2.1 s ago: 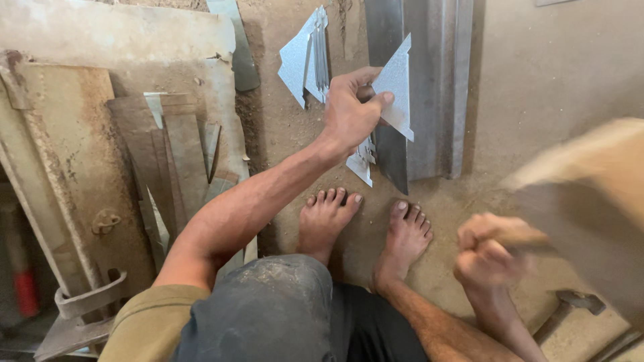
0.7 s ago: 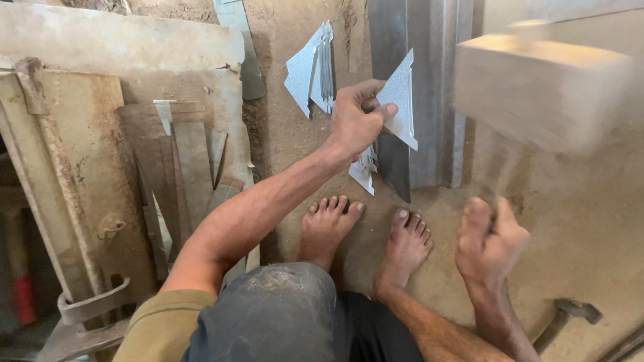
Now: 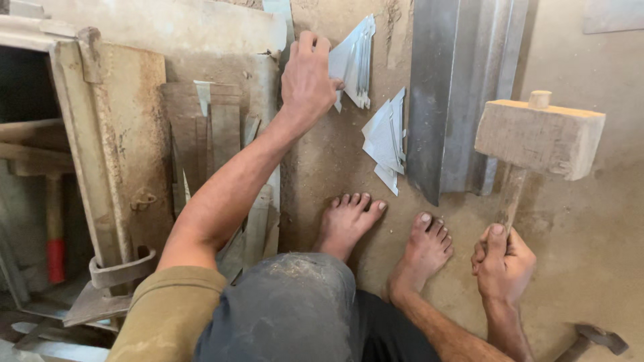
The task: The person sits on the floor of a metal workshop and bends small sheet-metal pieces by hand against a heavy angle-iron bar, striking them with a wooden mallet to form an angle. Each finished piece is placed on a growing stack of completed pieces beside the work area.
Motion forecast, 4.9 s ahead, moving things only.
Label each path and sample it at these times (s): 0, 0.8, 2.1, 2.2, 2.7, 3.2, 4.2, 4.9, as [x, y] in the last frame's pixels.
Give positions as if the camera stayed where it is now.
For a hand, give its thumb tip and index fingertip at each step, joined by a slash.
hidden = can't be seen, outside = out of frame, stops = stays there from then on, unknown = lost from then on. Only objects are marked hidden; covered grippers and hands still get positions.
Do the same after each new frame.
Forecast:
wooden mallet: [537, 141] outside [600, 165] [542, 98] [593, 141] [559, 144] [540, 122] [632, 153]
triangular sheet-metal piece: [340, 62] [436, 101] [436, 102] [435, 102] [411, 138] [382, 137] hidden hidden
triangular sheet-metal piece: hidden [348, 59] [348, 59] [348, 59] [348, 59] [334, 62] [436, 100] [438, 99]
left hand: [336, 83]/[325, 52] [427, 110]/[435, 95] [429, 110]/[435, 99] [425, 111]/[433, 98] [400, 134]/[399, 104] [331, 71]/[317, 52] [429, 106]/[434, 89] [431, 105]/[438, 87]
right hand: [497, 224]/[485, 239] [552, 268]/[529, 257] [497, 205]/[497, 222] [495, 204]/[494, 221] [526, 226]/[509, 243] [503, 228]/[490, 241] [495, 219]/[493, 227] [515, 227]/[499, 233]

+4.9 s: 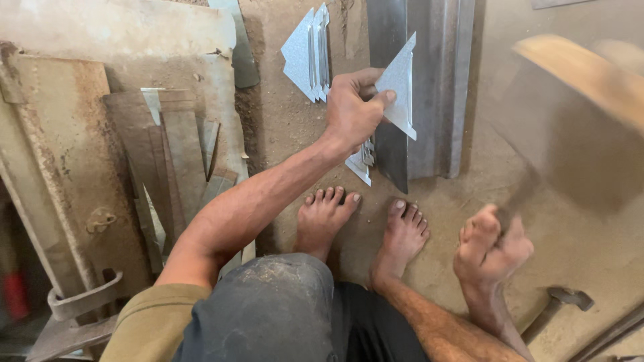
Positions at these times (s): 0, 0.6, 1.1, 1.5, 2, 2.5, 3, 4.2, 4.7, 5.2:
wooden mallet: [582, 126] [598, 106] [484, 117] [480, 119] [480, 105] [453, 108] [587, 171] [561, 109] [513, 120] [489, 108]
triangular sheet-metal piece: [399, 85] [400, 86] [358, 121] [351, 127] hidden hidden hidden hidden hidden hidden
triangular sheet-metal piece: [297, 54] [297, 54] [297, 54] [286, 56] [394, 91] [396, 90] [398, 90] [393, 112] [350, 127] hidden
triangular sheet-metal piece: hidden hidden hidden hidden [298, 57] [298, 57] [298, 57] [298, 57] [294, 55] [396, 85]
left hand: [393, 92]/[398, 74] [392, 94]/[396, 76] [343, 100]/[323, 67] [298, 67]/[273, 46] [390, 98]/[396, 83] [391, 96]/[398, 81] [392, 97]/[397, 78] [384, 116]/[387, 97] [291, 63]/[271, 49] [392, 94]/[395, 83]
right hand: [481, 207]/[468, 213] [487, 198]/[473, 210] [460, 203]/[451, 222] [457, 204]/[449, 220] [458, 193]/[450, 213] [454, 197]/[462, 208] [484, 216]/[473, 225] [492, 199]/[475, 218] [468, 206]/[452, 220] [462, 201]/[450, 216]

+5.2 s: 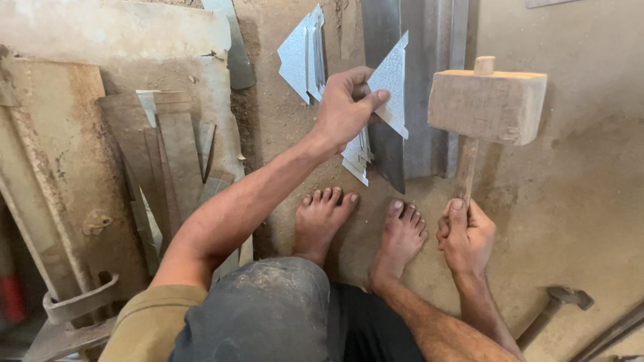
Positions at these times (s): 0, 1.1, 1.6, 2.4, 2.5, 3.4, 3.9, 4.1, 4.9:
wooden mallet: [486, 108] [471, 102] [569, 159] [506, 118] [496, 116] [594, 161] [458, 116] [574, 160] [559, 87]
triangular sheet-metal piece: [391, 84] [393, 85] [395, 84] [349, 126] [349, 126] hidden hidden hidden hidden
triangular sheet-metal piece: [293, 58] [293, 58] [293, 58] [293, 58] [295, 56] [392, 86] stops
left hand: [388, 94]/[392, 83] [389, 94]/[392, 81] [389, 95]/[392, 84] [310, 81]/[280, 40] [301, 79]/[281, 44] [389, 93]/[393, 76] stops
right hand: [460, 200]/[448, 216] [445, 198]/[451, 210] [473, 205]/[468, 210] [469, 204]/[456, 221] [463, 202]/[450, 219] [508, 241]/[483, 231] [453, 209]/[453, 212] [474, 215]/[465, 219] [474, 193]/[463, 206]

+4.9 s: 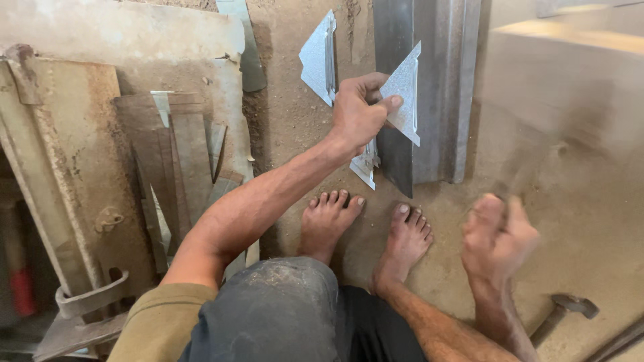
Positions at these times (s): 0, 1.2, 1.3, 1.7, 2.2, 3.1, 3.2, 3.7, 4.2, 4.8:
wooden mallet: [569, 96] [503, 116] [492, 114] [600, 215] [514, 106] [512, 84] [592, 111] [527, 121] [519, 125] [579, 135]
triangular sheet-metal piece: [404, 93] [359, 150] hidden hidden hidden hidden hidden hidden hidden hidden
triangular sheet-metal piece: [316, 58] [387, 91] [397, 94] [402, 92] [403, 91] [404, 91] [405, 91] [355, 129] [355, 129] hidden
triangular sheet-metal piece: hidden [314, 58] [314, 58] [314, 58] [314, 58] [314, 58] [314, 58] [314, 58] [310, 59] [402, 95]
left hand: [401, 98]/[405, 85] [378, 100]/[382, 82] [393, 101]/[398, 90] [398, 98]/[404, 84] [397, 98]/[402, 81] [398, 100]/[400, 83] [399, 97]/[401, 83] [332, 85]/[304, 51] [305, 71]/[288, 58] [393, 108]/[400, 88]
right hand: [481, 198]/[470, 212] [466, 205]/[454, 222] [463, 202]/[452, 218] [499, 239]/[485, 229] [467, 206]/[467, 219] [469, 195]/[466, 208] [488, 198]/[473, 215] [481, 208]/[467, 223] [475, 211]/[463, 226] [505, 231]/[482, 234]

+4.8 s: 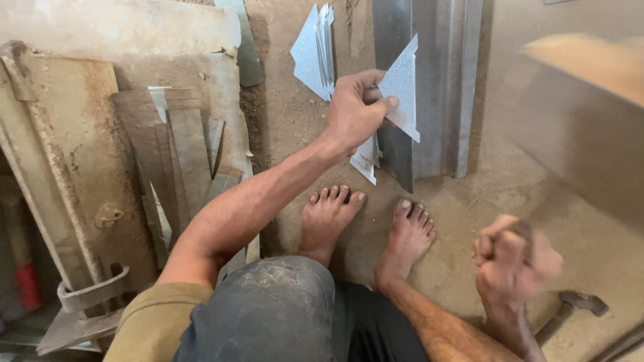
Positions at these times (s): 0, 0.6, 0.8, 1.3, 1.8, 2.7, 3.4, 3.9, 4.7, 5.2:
wooden mallet: [586, 126] [466, 112] [589, 201] [562, 103] [472, 86] [522, 116] [462, 119] [583, 166] [487, 81] [556, 107]
triangular sheet-metal piece: [401, 87] [402, 87] [403, 87] [404, 88] [404, 86] [359, 141] hidden hidden hidden hidden
triangular sheet-metal piece: [306, 52] [306, 52] [306, 52] [306, 52] [306, 52] [358, 78] [401, 89] [404, 88] [404, 88] [389, 109]
left hand: [394, 101]/[400, 80] [395, 99]/[400, 78] [396, 102]/[403, 81] [397, 102]/[402, 83] [397, 100]/[404, 87] [350, 90]/[345, 61] [396, 94]/[402, 79] [399, 93]/[406, 79] [397, 95]/[401, 81] [375, 106]/[370, 82]
right hand: [507, 226]/[485, 229] [455, 203]/[462, 210] [479, 224]/[473, 219] [477, 202]/[467, 207] [466, 189]/[470, 198] [478, 209]/[465, 223] [460, 208]/[465, 213] [482, 214]/[477, 222] [460, 188]/[465, 201] [498, 200]/[484, 219]

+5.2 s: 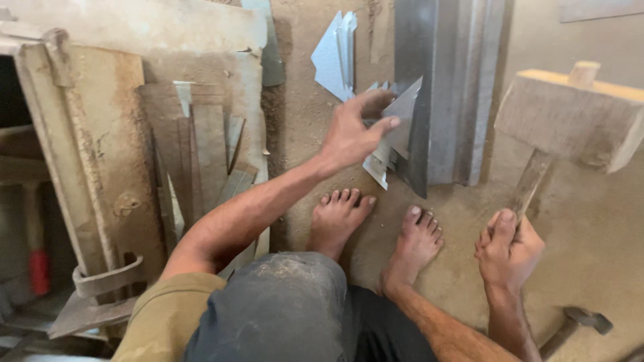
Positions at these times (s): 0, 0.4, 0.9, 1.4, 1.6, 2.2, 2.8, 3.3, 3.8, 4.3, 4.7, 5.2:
wooden mallet: [570, 122] [525, 128] [504, 117] [574, 128] [562, 180] [590, 200] [596, 135] [513, 129] [524, 131] [517, 113] [501, 113] [602, 200]
triangular sheet-metal piece: [404, 116] [372, 127] hidden hidden hidden hidden hidden hidden hidden hidden hidden hidden
triangular sheet-metal piece: [327, 56] [322, 57] [420, 96] [421, 96] [422, 95] [421, 96] [421, 96] [369, 125] [369, 125] hidden hidden hidden
triangular sheet-metal piece: hidden hidden [330, 54] [330, 54] [330, 54] [330, 54] [330, 54] [331, 54] [327, 53] [419, 90] stops
left hand: [391, 112]/[387, 88] [324, 69]/[304, 50] [414, 102]/[420, 85] [413, 104]/[419, 89] [416, 103]/[422, 90] [415, 104]/[420, 95] [415, 101]/[421, 92] [347, 80]/[318, 47] [321, 64]/[308, 45] [410, 97]/[417, 79] [410, 101]/[415, 79] [414, 98]/[419, 73]
right hand: [508, 210]/[493, 229] [483, 213]/[472, 227] [481, 212]/[470, 230] [489, 221]/[485, 228] [484, 222]/[478, 225] [486, 217]/[486, 226] [494, 203]/[486, 220] [477, 214]/[467, 231] [482, 217]/[472, 232] [488, 215]/[478, 232] [471, 205]/[474, 217] [492, 227]/[484, 227]

